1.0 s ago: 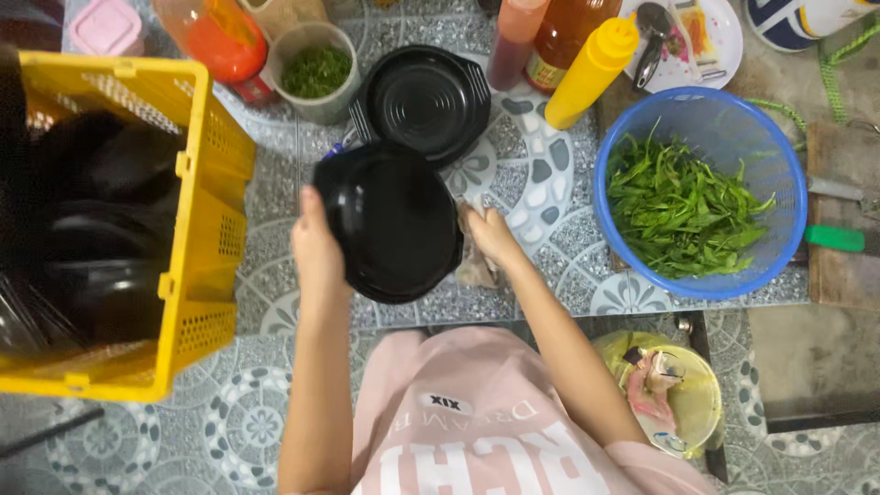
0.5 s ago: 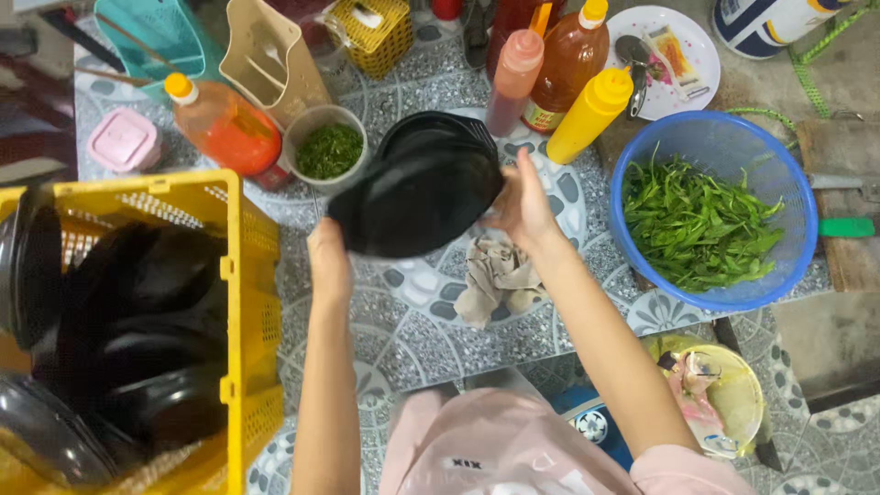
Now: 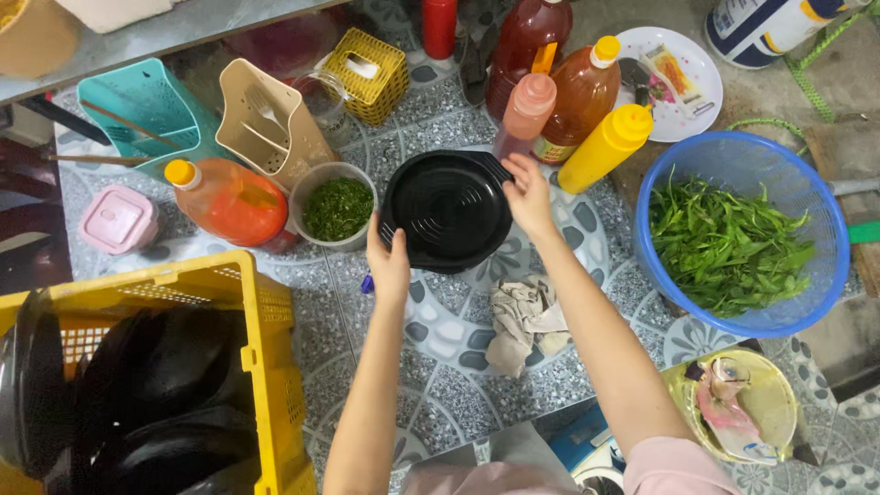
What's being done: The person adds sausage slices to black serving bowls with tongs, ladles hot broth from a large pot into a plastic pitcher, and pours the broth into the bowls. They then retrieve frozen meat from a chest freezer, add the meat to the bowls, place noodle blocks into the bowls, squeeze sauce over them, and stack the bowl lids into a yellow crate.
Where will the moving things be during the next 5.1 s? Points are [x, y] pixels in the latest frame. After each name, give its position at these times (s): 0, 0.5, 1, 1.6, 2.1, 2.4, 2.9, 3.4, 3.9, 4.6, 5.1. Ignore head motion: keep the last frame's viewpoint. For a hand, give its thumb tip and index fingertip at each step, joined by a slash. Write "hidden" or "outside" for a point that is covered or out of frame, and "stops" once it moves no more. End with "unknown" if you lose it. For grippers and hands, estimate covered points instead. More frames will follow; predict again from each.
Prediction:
blue colander of greens: [740, 234] [740, 234] [720, 240] outside outside outside [867, 85] [867, 85] [867, 85] hidden hidden
crumpled beige rag: [524, 322] [524, 322] [524, 322] [524, 322] [524, 322] [524, 322] [524, 322] [528, 291] [472, 317] [420, 336] [420, 336]
yellow crate of black lids: [144, 385] [144, 385] [144, 385] [144, 385] [144, 385] [144, 385] [144, 385] [144, 385] [144, 385] [147, 390] [173, 407]
left hand: [400, 229]/[377, 209] [420, 241]/[393, 224] [595, 299]/[578, 277] [733, 227]/[709, 212] [737, 253]/[729, 251] [686, 270]/[682, 270] [592, 261]/[605, 266] [410, 356]/[415, 353] [415, 358]/[433, 353] [222, 490]/outside outside
right hand: [505, 181]/[511, 153] [498, 238]/[502, 215] [695, 322]/[678, 317] [822, 252]/[813, 238] [853, 184]/[842, 184] [861, 158]/[837, 161] [651, 199]/[634, 196] [490, 320]/[495, 287] [444, 329]/[451, 298] [272, 282]/[255, 274] [304, 366]/[290, 354]

